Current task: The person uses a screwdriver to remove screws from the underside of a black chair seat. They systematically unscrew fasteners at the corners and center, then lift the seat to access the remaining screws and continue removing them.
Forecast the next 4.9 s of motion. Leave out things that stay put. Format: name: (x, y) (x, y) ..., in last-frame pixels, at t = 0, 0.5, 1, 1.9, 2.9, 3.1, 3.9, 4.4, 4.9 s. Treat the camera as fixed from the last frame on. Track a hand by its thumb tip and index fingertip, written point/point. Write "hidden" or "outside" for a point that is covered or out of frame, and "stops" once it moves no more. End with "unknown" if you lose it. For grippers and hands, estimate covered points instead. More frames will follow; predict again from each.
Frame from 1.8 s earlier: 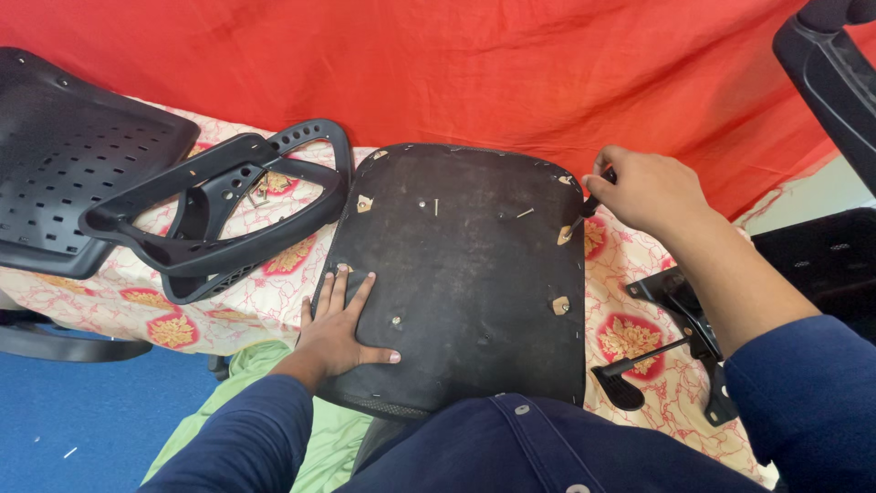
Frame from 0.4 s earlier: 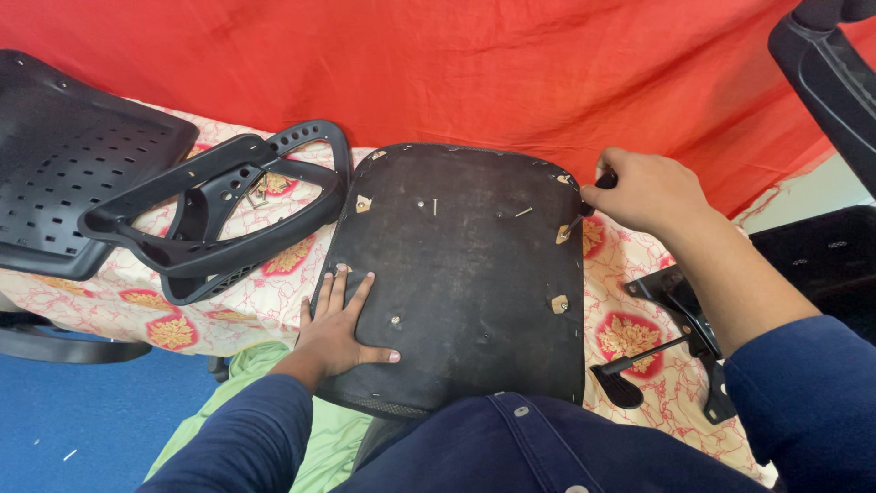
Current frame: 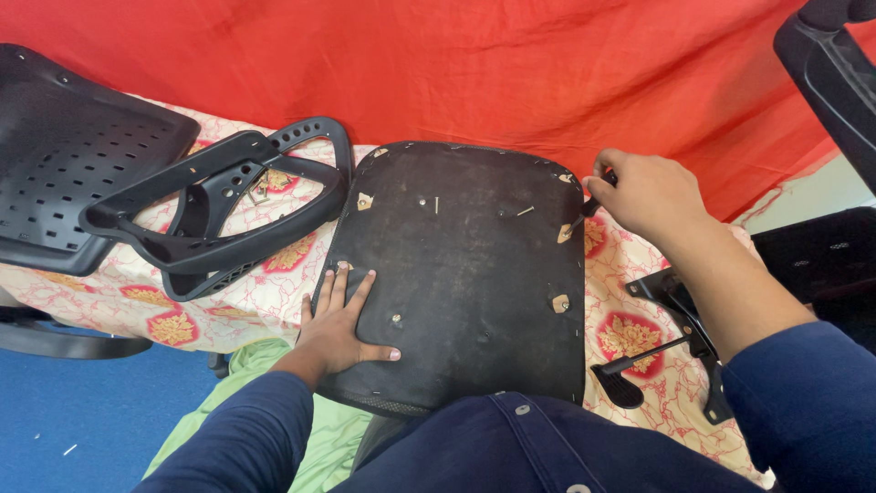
left hand: (398, 364)/(371, 272) (398, 369)/(371, 277) (396, 367)/(370, 274) (401, 347)/(370, 273) (399, 345)/(371, 274) unknown

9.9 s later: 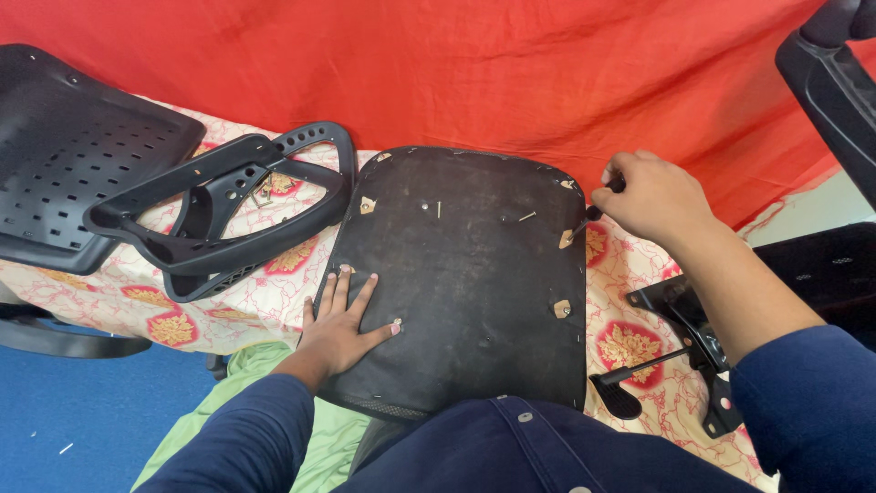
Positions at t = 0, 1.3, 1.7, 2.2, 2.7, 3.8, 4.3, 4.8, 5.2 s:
right hand: (600, 194)/(613, 182) (604, 185)/(619, 179) (601, 185)/(617, 178) (601, 185)/(618, 179) (593, 188)/(613, 177) (599, 182)/(623, 176) (605, 184)/(626, 178) (612, 169)/(626, 166) (609, 184)/(625, 177)

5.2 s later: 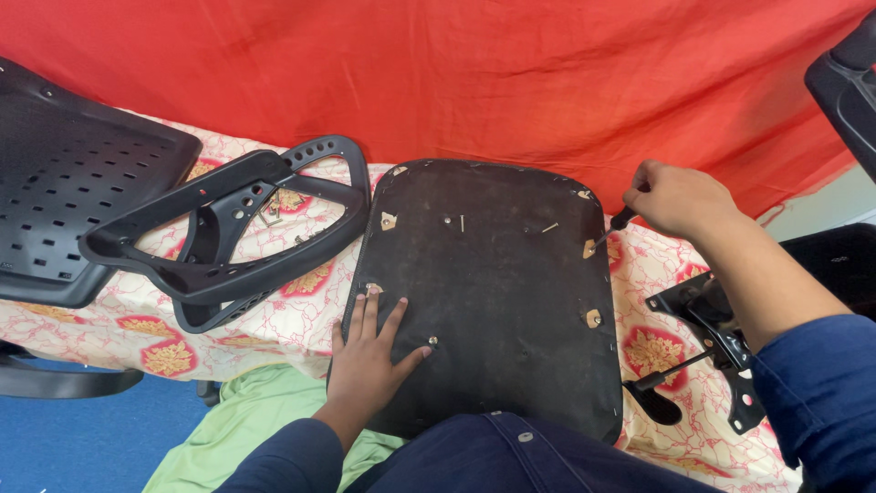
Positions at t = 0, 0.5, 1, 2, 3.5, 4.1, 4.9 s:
right hand: (630, 199)/(644, 190) (629, 194)/(648, 183) (630, 199)/(654, 180) (633, 189)/(655, 189) (626, 202)/(652, 174) (641, 182)/(668, 187) (639, 198)/(661, 179)

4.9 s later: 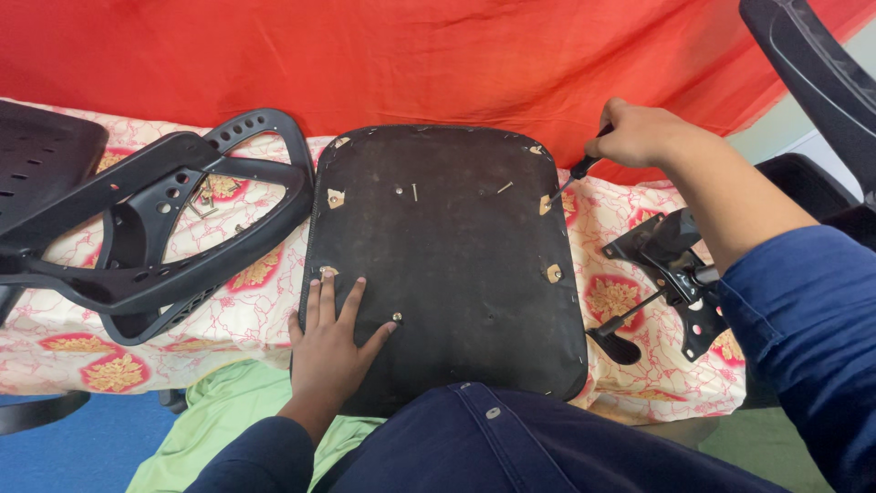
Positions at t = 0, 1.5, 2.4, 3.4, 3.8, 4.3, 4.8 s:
left hand: (392, 327)/(357, 278) (391, 326)/(357, 277) (393, 328)/(358, 279) (393, 327)/(360, 279) (393, 326)/(359, 278) (392, 327)/(357, 279) (386, 302)/(356, 282)
right hand: (590, 151)/(610, 129) (578, 143)/(606, 121) (561, 134)/(577, 135) (561, 147)/(596, 155) (571, 149)/(600, 140) (572, 143)/(594, 141) (597, 162)/(623, 161)

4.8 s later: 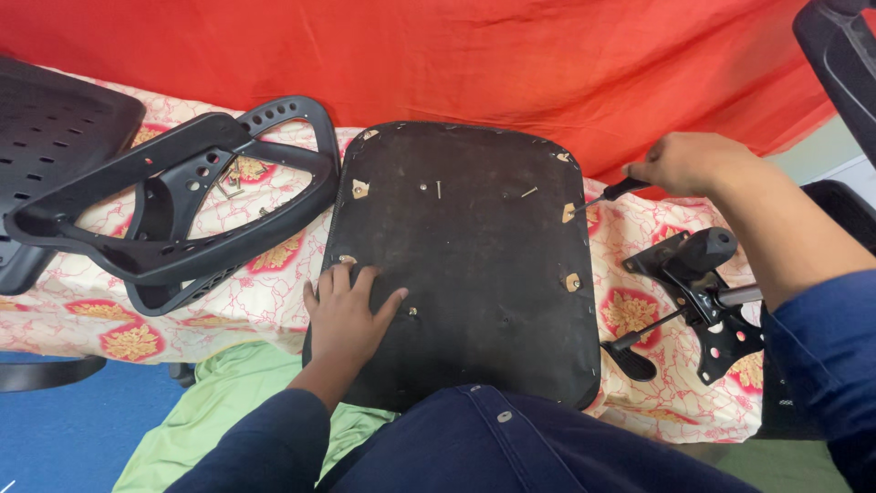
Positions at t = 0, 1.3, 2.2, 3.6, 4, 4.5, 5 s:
black-handled screwdriver: (616, 190) (560, 265) (549, 274) (589, 281) (594, 281) (614, 328) (619, 365)
black chair seat: (458, 257) (458, 257) (458, 257) (450, 258) (461, 258) (485, 266) (499, 280)
left hand: (402, 294)/(373, 271) (438, 235)/(446, 232) (402, 245)/(408, 235) (330, 263)/(294, 291) (349, 247)/(289, 283) (381, 226)/(330, 245) (406, 224)/(351, 238)
right hand: (626, 175)/(652, 176) (554, 290)/(576, 281) (549, 296)/(575, 294) (572, 284)/(566, 283) (581, 294)/(577, 291) (597, 340)/(591, 337) (598, 379)/(595, 371)

